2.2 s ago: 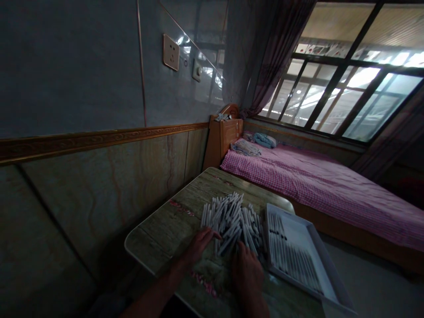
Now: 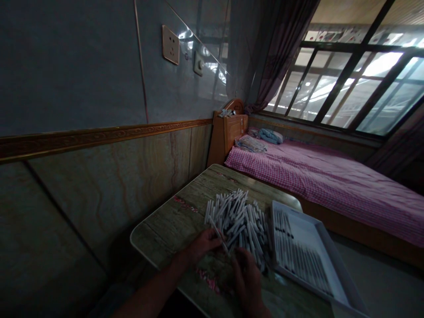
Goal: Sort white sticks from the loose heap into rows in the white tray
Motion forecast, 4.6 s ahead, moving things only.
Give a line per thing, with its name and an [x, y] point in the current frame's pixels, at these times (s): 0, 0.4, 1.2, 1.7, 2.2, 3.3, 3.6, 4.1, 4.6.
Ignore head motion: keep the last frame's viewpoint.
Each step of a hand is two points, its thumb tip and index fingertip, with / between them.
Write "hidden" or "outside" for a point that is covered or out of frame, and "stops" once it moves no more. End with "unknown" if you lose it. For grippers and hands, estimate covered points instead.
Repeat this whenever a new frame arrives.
white pen-like stick: [220, 238] [210, 221] [213, 229] [222, 237] [224, 239] [220, 239] [222, 240] stops
left hand: [224, 240]/[222, 241] [209, 219]/[208, 222] [217, 231]/[216, 229] [226, 242]/[223, 238] [229, 243]/[226, 241] [232, 245]/[227, 245] [233, 246]/[228, 246] stops
right hand: [235, 261]/[234, 252] [247, 255]/[245, 250] [242, 252]/[239, 251] [242, 245]/[238, 243] [237, 249]/[235, 246] [239, 255]/[233, 254] [239, 257]/[232, 256] [238, 252]/[233, 257] [237, 255]/[233, 259]

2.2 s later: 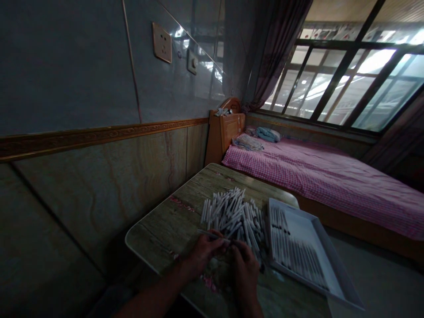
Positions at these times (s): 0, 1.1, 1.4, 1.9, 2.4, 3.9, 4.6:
right hand: [233, 247]/[231, 244] [235, 252]/[229, 252] [235, 255]/[228, 254] [234, 250]/[229, 255] [232, 253]/[229, 257] [238, 247]/[233, 264] [239, 247]/[236, 264]

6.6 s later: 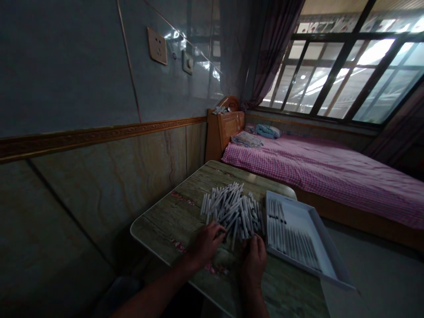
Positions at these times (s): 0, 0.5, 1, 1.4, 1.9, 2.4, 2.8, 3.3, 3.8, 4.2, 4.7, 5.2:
white pen-like stick: [252, 223] [262, 224] [265, 226] [263, 224] [236, 222] [229, 226] [227, 226] [227, 227] [225, 229] [225, 231] [222, 232] [286, 211]
left hand: [222, 235]/[226, 234] [227, 207]/[231, 206] [250, 214]/[252, 215] [250, 214]/[251, 217] [222, 210]/[222, 210] [216, 214]/[215, 215] [217, 215]/[215, 216] [217, 216]/[216, 217] [217, 219]/[214, 222] [218, 222]/[214, 224] [219, 224]/[217, 222] [210, 211]/[215, 213]
right hand: [253, 236]/[248, 237] [261, 238]/[251, 243] [261, 240]/[252, 243] [263, 239]/[254, 238] [246, 237]/[243, 231] [239, 237]/[236, 232] [238, 238]/[236, 233] [238, 238]/[235, 233] [239, 240]/[233, 236] [240, 240]/[233, 240] [231, 241]/[229, 247] [295, 220]/[291, 223]

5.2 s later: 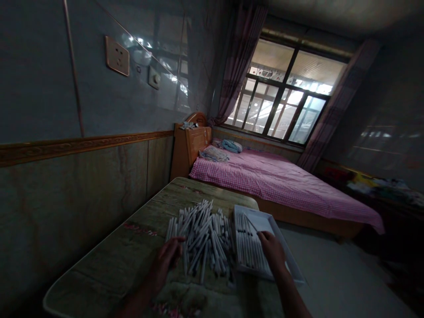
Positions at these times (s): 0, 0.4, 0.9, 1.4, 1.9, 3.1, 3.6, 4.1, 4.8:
left hand: [178, 241]/[184, 241] [183, 243]/[184, 244] stops
right hand: [260, 231]/[256, 235] [261, 226]/[259, 231] [253, 230]/[253, 230] [259, 237]/[252, 235] [256, 236]/[249, 234] [251, 237]/[245, 234] [257, 237]/[250, 229] [255, 237]/[248, 228] [228, 264]/[223, 254]

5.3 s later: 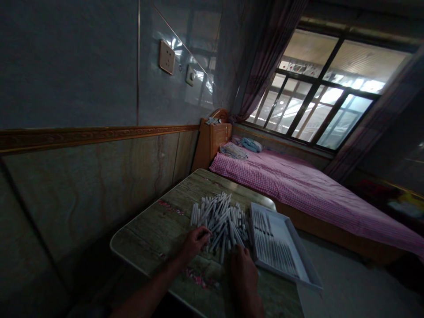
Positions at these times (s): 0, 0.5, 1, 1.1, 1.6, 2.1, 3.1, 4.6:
white pen-like stick: hidden hidden [240, 239] [241, 239] [242, 238] [210, 230] [216, 239] [220, 243]
left hand: [211, 235]/[210, 237] [214, 245]/[215, 247] [236, 239]/[234, 236] [238, 241]/[235, 235] [238, 237]/[238, 237] [209, 223]/[206, 227] [216, 231]/[212, 234] [216, 242]/[211, 239]
right hand: [237, 255]/[234, 252] [239, 258]/[234, 252] [251, 255]/[247, 252] [252, 255]/[247, 252] [253, 255]/[248, 251] [240, 258]/[236, 255] [234, 262]/[228, 255] [234, 247]/[232, 245]

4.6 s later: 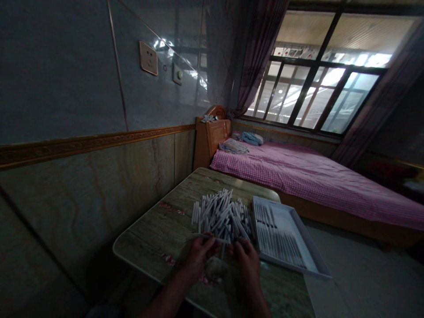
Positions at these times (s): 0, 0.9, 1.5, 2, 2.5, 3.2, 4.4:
white pen-like stick: [220, 239] [220, 240] [220, 242] [218, 242] [214, 244] [214, 243] [233, 238]
left hand: [215, 238]/[212, 237] [216, 239]/[213, 237] [218, 241]/[215, 239] [218, 241]/[214, 241] [219, 242]/[215, 243] [217, 239]/[214, 241] [215, 254]/[220, 252]
right hand: [235, 242]/[234, 240] [232, 245]/[230, 244] [232, 248]/[230, 245] [232, 248]/[228, 248] [232, 256]/[226, 251] [228, 252]/[223, 264] [237, 247]/[233, 246]

